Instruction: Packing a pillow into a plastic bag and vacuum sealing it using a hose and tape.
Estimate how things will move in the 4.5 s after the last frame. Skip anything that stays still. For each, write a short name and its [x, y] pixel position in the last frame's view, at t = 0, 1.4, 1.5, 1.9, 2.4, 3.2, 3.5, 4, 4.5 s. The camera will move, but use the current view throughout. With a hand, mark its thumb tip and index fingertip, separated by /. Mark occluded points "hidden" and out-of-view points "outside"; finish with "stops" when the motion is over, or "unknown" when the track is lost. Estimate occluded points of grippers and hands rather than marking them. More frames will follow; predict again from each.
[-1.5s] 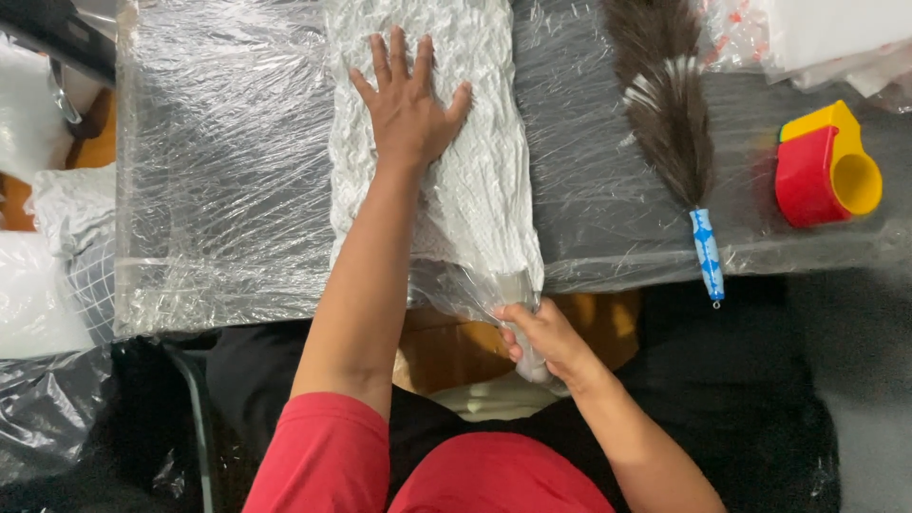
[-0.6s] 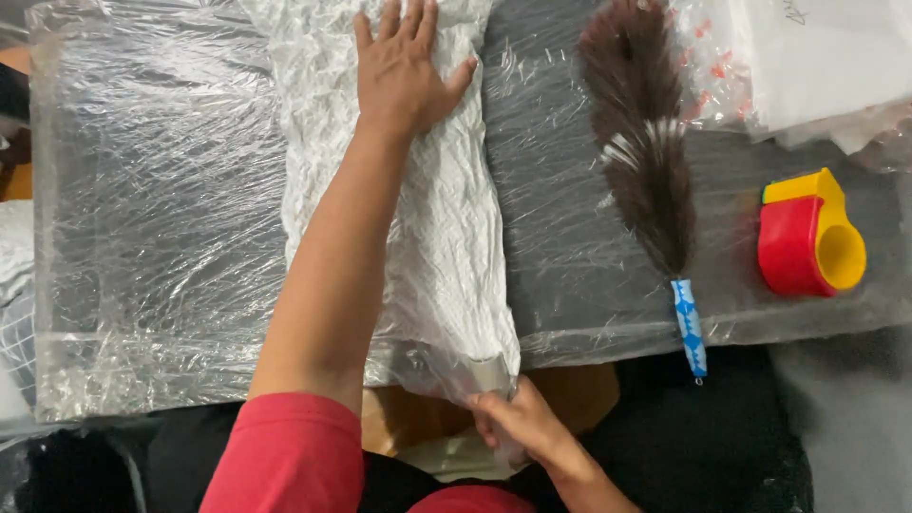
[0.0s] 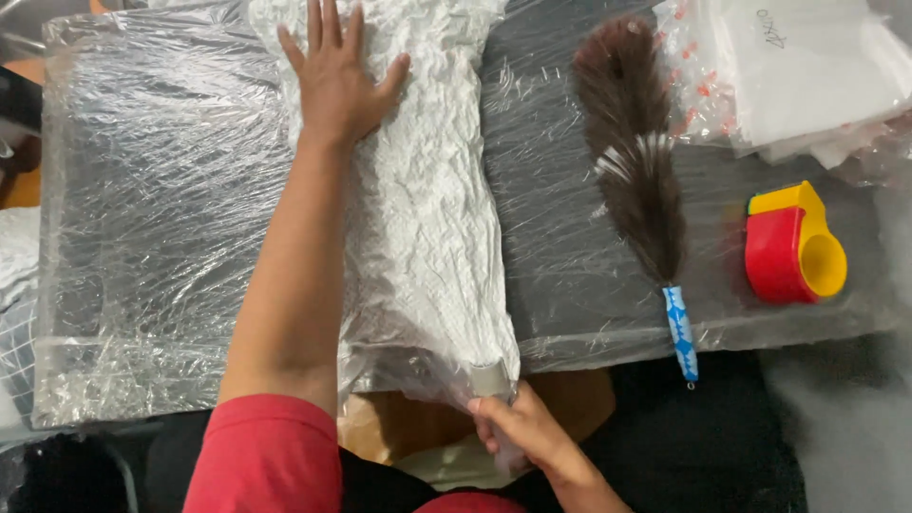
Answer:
white pillow in clear plastic bag: [396, 174] [380, 226] [378, 223] [382, 225] [380, 218] stops
left hand: [411, 51]/outside [394, 260]/[354, 202] [406, 256]/[353, 201] [396, 250]/[356, 199] [392, 250]/[356, 199] stops
right hand: [479, 407]/[475, 414] [470, 401]/[458, 402] [469, 401]/[457, 404] [469, 400]/[457, 403] [470, 400]/[458, 403] stops

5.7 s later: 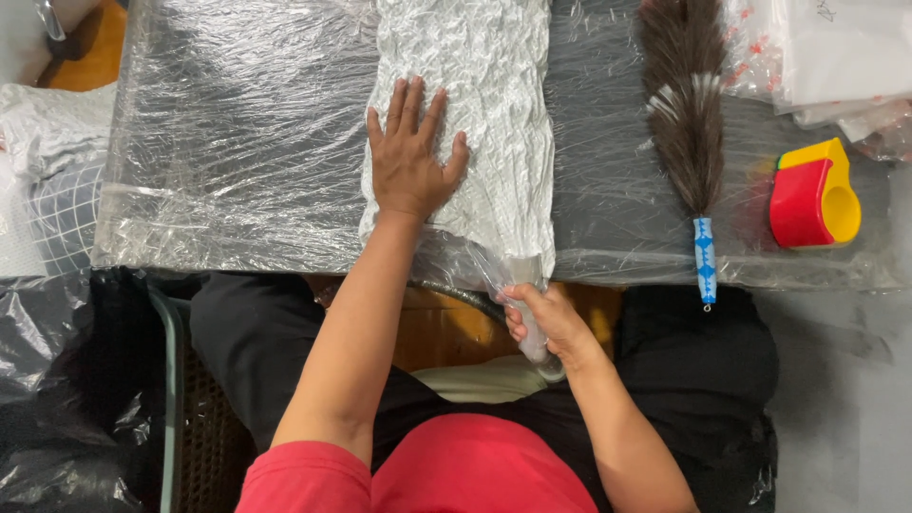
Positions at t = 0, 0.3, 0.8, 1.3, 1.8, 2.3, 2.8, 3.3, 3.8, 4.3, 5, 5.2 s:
left hand: [462, 135]/[442, 89] [461, 136]/[442, 89] [462, 136]/[441, 89] [462, 136]/[442, 88] [462, 135]/[442, 89] [461, 136]/[442, 87] [485, 133]/[447, 91] [550, 163]/[519, 108] [546, 167]/[515, 111] [556, 167]/[520, 112] [395, 146]/[350, 125] [402, 184]/[357, 154]
right hand: [511, 291]/[501, 299] [511, 291]/[501, 299] [511, 290]/[501, 299] [511, 291]/[502, 298] [511, 291]/[501, 299] [510, 291]/[501, 299] [508, 293]/[497, 301] [504, 288]/[509, 307] [503, 286]/[509, 303] [509, 281]/[515, 294] [499, 283]/[504, 296] [495, 281]/[501, 294]

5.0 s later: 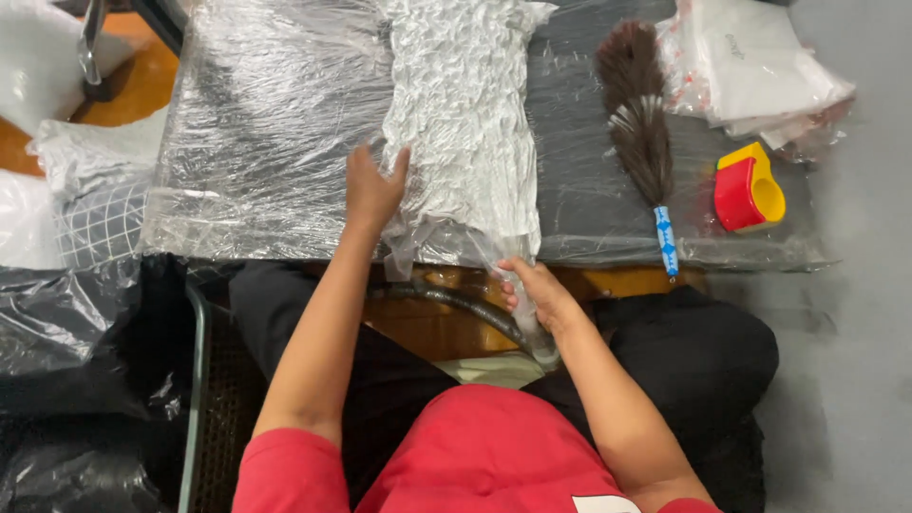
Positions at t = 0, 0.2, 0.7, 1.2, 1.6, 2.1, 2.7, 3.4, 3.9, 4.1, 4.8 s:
vacuum hose with grey nozzle: [524, 313] [524, 312] [525, 309] [526, 308] [524, 307] [524, 304] [517, 309] [510, 308] stops
left hand: [415, 153]/[378, 140] [419, 184]/[382, 164] [421, 188]/[386, 166] [423, 186]/[387, 164] [421, 186]/[386, 165] [416, 182]/[381, 161] [515, 290]/[499, 285] [520, 294]/[528, 332] stops
right hand: [502, 263]/[506, 276] [499, 262]/[503, 275] [499, 263]/[506, 276] [502, 262]/[506, 275] [499, 261]/[505, 275] [498, 258]/[504, 271] [491, 240]/[494, 261] [493, 222]/[496, 248] [492, 209]/[497, 235] [493, 206]/[495, 232] [491, 202]/[494, 224]

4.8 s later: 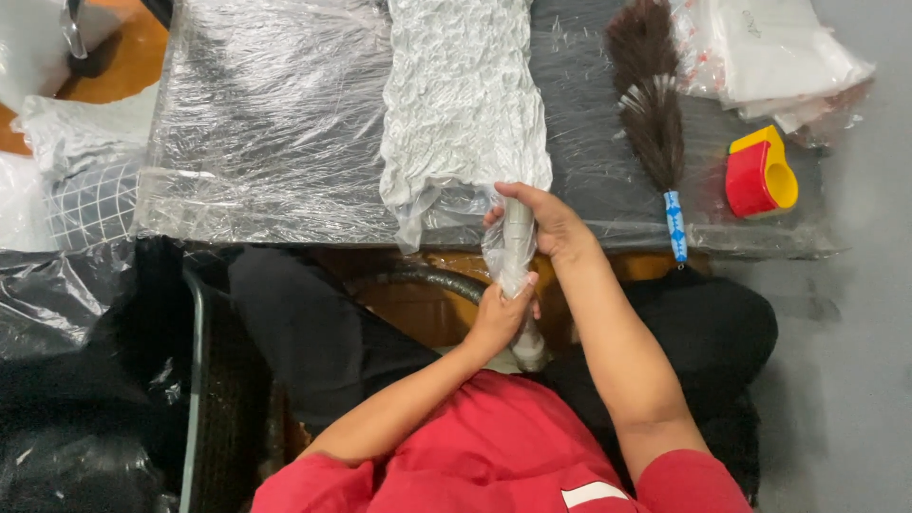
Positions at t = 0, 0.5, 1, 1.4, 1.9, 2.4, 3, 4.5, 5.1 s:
white pillow in clear plastic bag: [463, 83] [465, 81] [477, 81] [484, 86] [482, 86] [480, 82] [479, 83] [469, 112] [465, 58]
vacuum hose with grey nozzle: [514, 288] [518, 292] [490, 292] [479, 292] [397, 324] [458, 258] [455, 268] [473, 274] [473, 274]
left hand: [535, 276]/[537, 313] [539, 290]/[537, 319] [507, 286]/[506, 309] [491, 283]/[502, 312] [382, 308]/[415, 317] [411, 245]/[433, 248] [487, 253]/[498, 250] outside outside
right hand: [501, 182]/[502, 205] [507, 175]/[516, 192] [558, 191]/[597, 153] [572, 203]/[585, 158] [569, 198]/[584, 158] [569, 196]/[582, 154] [571, 194]/[585, 156] [570, 168]/[579, 154] [565, 177]/[575, 132]

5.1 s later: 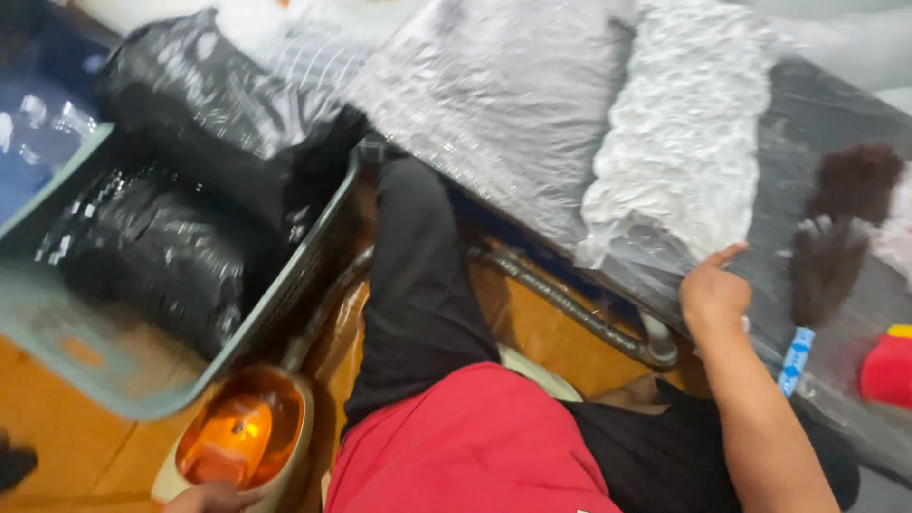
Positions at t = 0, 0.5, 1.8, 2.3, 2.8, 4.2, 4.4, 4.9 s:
white pillow in clear plastic bag: [684, 128] [675, 143] [673, 137] [659, 153] [682, 142] [629, 140] [635, 137] [669, 141]
left hand: [264, 468]/[252, 485] [581, 198]/[553, 193] [696, 269]/[706, 227] [593, 178]/[558, 179] [660, 163]/[614, 171] [655, 237]/[651, 183] [589, 188]/[551, 146] [604, 188]/[580, 142]
right hand: [712, 277]/[748, 244] [700, 292]/[731, 261] [599, 283]/[594, 287] [620, 289]/[620, 302] [641, 278]/[646, 297] [631, 292]/[640, 298] [632, 294]/[639, 301] [633, 280]/[636, 289]

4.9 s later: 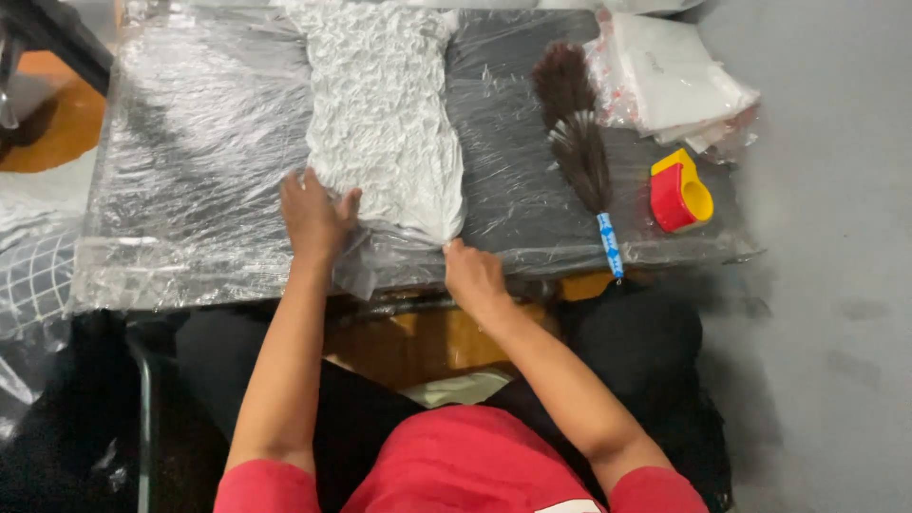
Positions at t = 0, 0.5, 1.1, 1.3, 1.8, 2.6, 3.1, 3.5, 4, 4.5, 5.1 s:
white pillow in clear plastic bag: [382, 121] [384, 131] [382, 134] [384, 141] [382, 146] [366, 150] [341, 151] [341, 129] [366, 146] [372, 158] [373, 158]
left hand: [363, 196]/[310, 172] [446, 262]/[447, 263] [454, 255]/[448, 250] [456, 250]/[453, 248] [462, 258]/[457, 255] [445, 252]/[445, 244] [422, 246]/[427, 240] [413, 241]/[418, 231] [422, 268]/[428, 257] [434, 280]/[438, 276] [432, 280]/[445, 282]
right hand: [448, 252]/[459, 254] [453, 260]/[457, 264] [454, 272]/[470, 242] [455, 278]/[467, 243] [459, 300]/[456, 275] [443, 255]/[433, 265] [345, 248]/[326, 238] [368, 203]/[349, 200] [414, 220]/[406, 203] [473, 250]/[472, 244] [449, 278]/[442, 275]

